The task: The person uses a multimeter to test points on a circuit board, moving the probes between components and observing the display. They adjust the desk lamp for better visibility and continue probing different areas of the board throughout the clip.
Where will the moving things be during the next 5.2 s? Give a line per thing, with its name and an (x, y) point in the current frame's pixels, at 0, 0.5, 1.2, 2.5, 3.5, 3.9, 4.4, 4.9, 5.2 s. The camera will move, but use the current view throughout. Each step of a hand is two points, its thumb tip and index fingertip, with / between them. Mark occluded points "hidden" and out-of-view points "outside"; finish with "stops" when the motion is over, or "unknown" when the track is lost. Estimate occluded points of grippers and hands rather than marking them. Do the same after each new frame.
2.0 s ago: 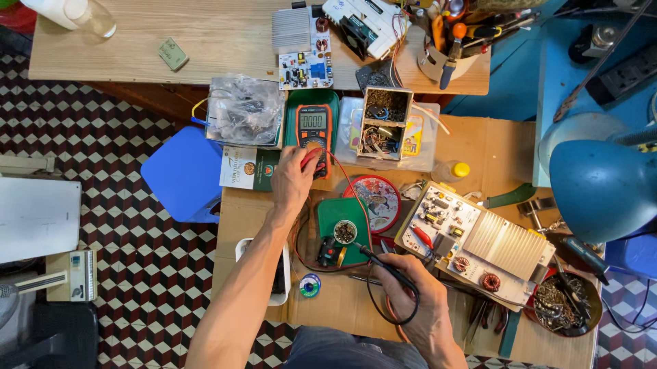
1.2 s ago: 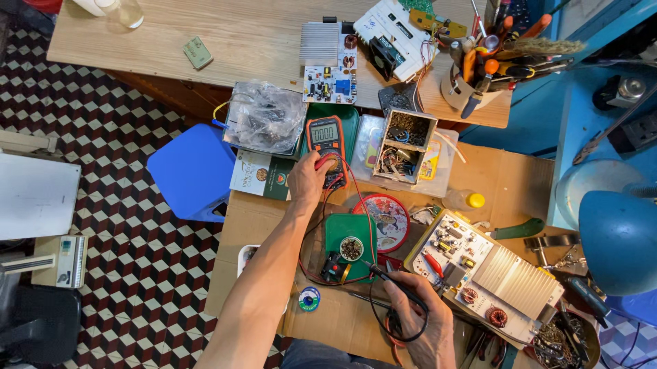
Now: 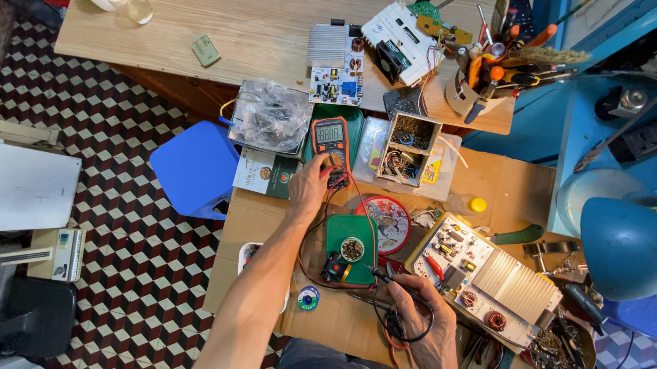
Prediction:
red test probe: (331, 169) (330, 166) (327, 166) (309, 192) (306, 195) (305, 192) (320, 168) (321, 167) (325, 169)
black test probe: (386, 278) (383, 282) (380, 283) (371, 287) (368, 289) (367, 292) stops
left hand: (331, 171)/(327, 156) (341, 172)/(336, 161) (341, 169)/(326, 161) (322, 193)/(311, 190) (312, 194)/(307, 195) (313, 190)/(306, 189) (330, 168)/(324, 161) (335, 167)/(325, 161) (340, 169)/(330, 159)
right hand: (396, 291)/(394, 282) (393, 295)/(393, 287) (390, 296)/(391, 288) (383, 297)/(383, 291) (380, 298)/(380, 294) (377, 301)/(378, 296) (374, 304)/(375, 299) (365, 301)/(366, 299) (368, 300)/(369, 297)

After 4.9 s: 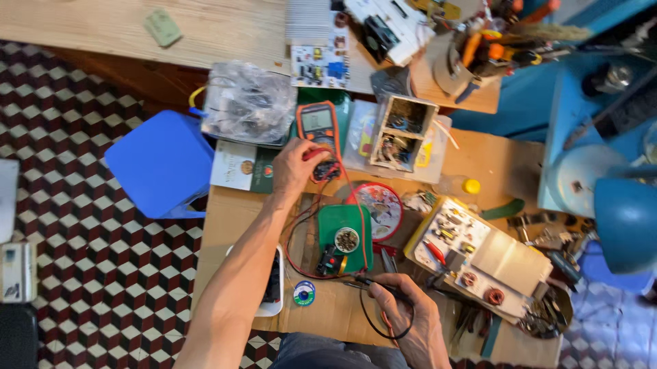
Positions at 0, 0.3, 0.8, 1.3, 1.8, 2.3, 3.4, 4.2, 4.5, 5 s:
red test probe: (312, 154) (317, 156) (288, 171) (293, 170) (294, 168) (314, 156) (302, 161) (320, 149) (330, 148) (330, 150)
left hand: (327, 153)/(316, 147) (332, 154)/(320, 145) (296, 169)/(292, 161) (304, 168)/(298, 161) (306, 166)/(299, 159) (316, 158)/(314, 140) (313, 164)/(303, 118) (319, 153)/(323, 144) (317, 148)/(321, 144) (315, 142)/(324, 142)

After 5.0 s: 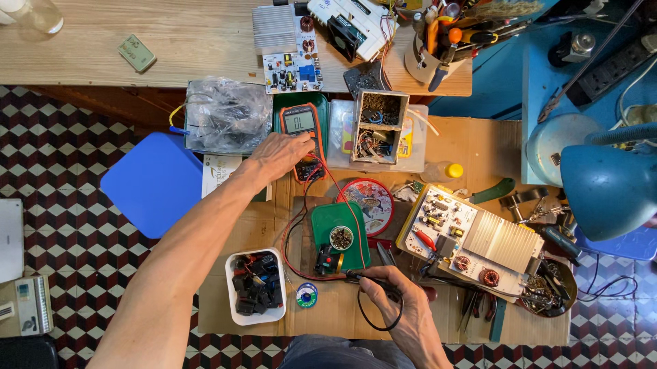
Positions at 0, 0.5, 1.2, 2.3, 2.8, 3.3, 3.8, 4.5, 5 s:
red test probe: (311, 155) (297, 161) (312, 234) (327, 243) (335, 262) (367, 206) (386, 204) stops
black test probe: (361, 277) (364, 277) (335, 246) (347, 264) (443, 261) (457, 228) (443, 219) stops
left hand: (295, 149)/(304, 148) (295, 162)/(294, 149) (313, 231)/(325, 242) (335, 244)/(345, 250) (328, 265)/(340, 243) (374, 207)/(376, 200) (396, 205)/(397, 202) stops
right hand: (365, 283)/(365, 278) (367, 283)/(368, 278) (331, 260)/(336, 242) (341, 276)/(345, 252) (451, 277)/(454, 266) (461, 238)/(461, 225) (441, 222)/(445, 216) stops

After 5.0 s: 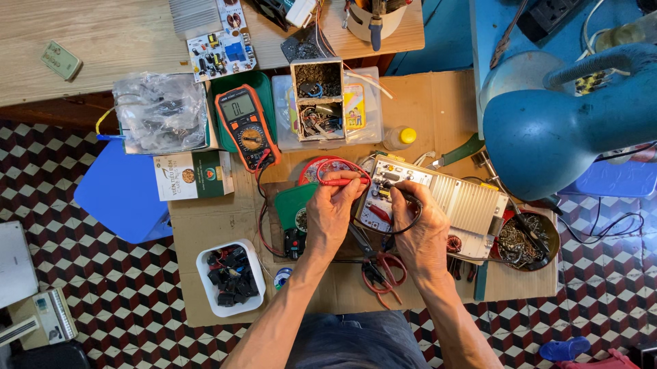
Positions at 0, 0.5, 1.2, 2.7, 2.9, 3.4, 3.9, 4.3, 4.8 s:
red test probe: (345, 181) (355, 184) (349, 183) (360, 190) (355, 187) (342, 182) stops
left hand: (355, 182)/(356, 178) (367, 186)/(364, 181) (358, 185)/(356, 178) (368, 192)/(364, 183) (363, 190)/(360, 182) (352, 182)/(352, 176) stops

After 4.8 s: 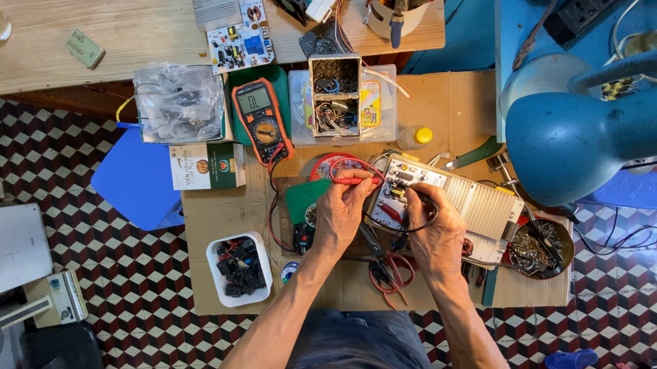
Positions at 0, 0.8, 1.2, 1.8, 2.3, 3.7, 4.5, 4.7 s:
red test probe: (356, 180) (357, 177) (356, 177) (360, 177) (367, 176) stops
left hand: (367, 182)/(365, 176) (369, 177)/(369, 174) (369, 175)/(370, 173) (375, 178)/(371, 174) (380, 177)/(374, 173) stops

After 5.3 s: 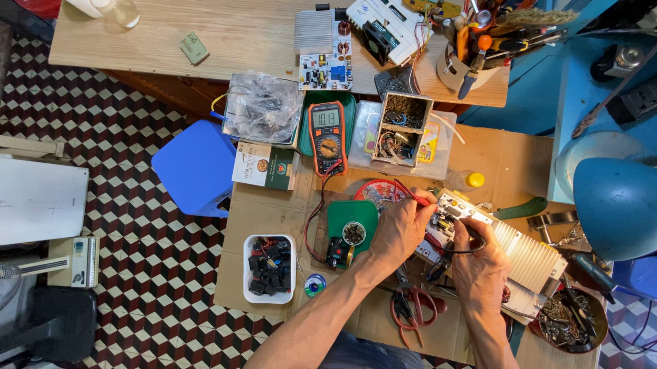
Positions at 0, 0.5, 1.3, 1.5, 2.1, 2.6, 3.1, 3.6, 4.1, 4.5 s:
red test probe: (423, 201) (420, 201) (420, 202) (421, 202) (424, 201) (421, 200) (421, 201) (420, 202) (417, 201) (397, 197)
black test probe: (460, 220) (461, 222) (459, 224) (460, 223) (464, 224) (461, 222) (461, 223) (461, 225) (463, 226) (467, 262)
left hand: (434, 207)/(426, 203) (431, 207)/(425, 202) (431, 205)/(425, 202) (432, 206)/(425, 202) (435, 207)/(429, 201) (433, 207)/(428, 201) (432, 207)/(427, 201) (431, 206)/(427, 201) (430, 206)/(426, 201) (410, 200)/(410, 194)
right hand: (458, 226)/(465, 221) (457, 227)/(465, 222) (457, 227)/(463, 224) (457, 227)/(464, 223) (461, 226)/(468, 223) (458, 226)/(467, 223) (458, 226)/(466, 223) (459, 227)/(466, 223) (462, 231)/(468, 225) (456, 278)/(463, 265)

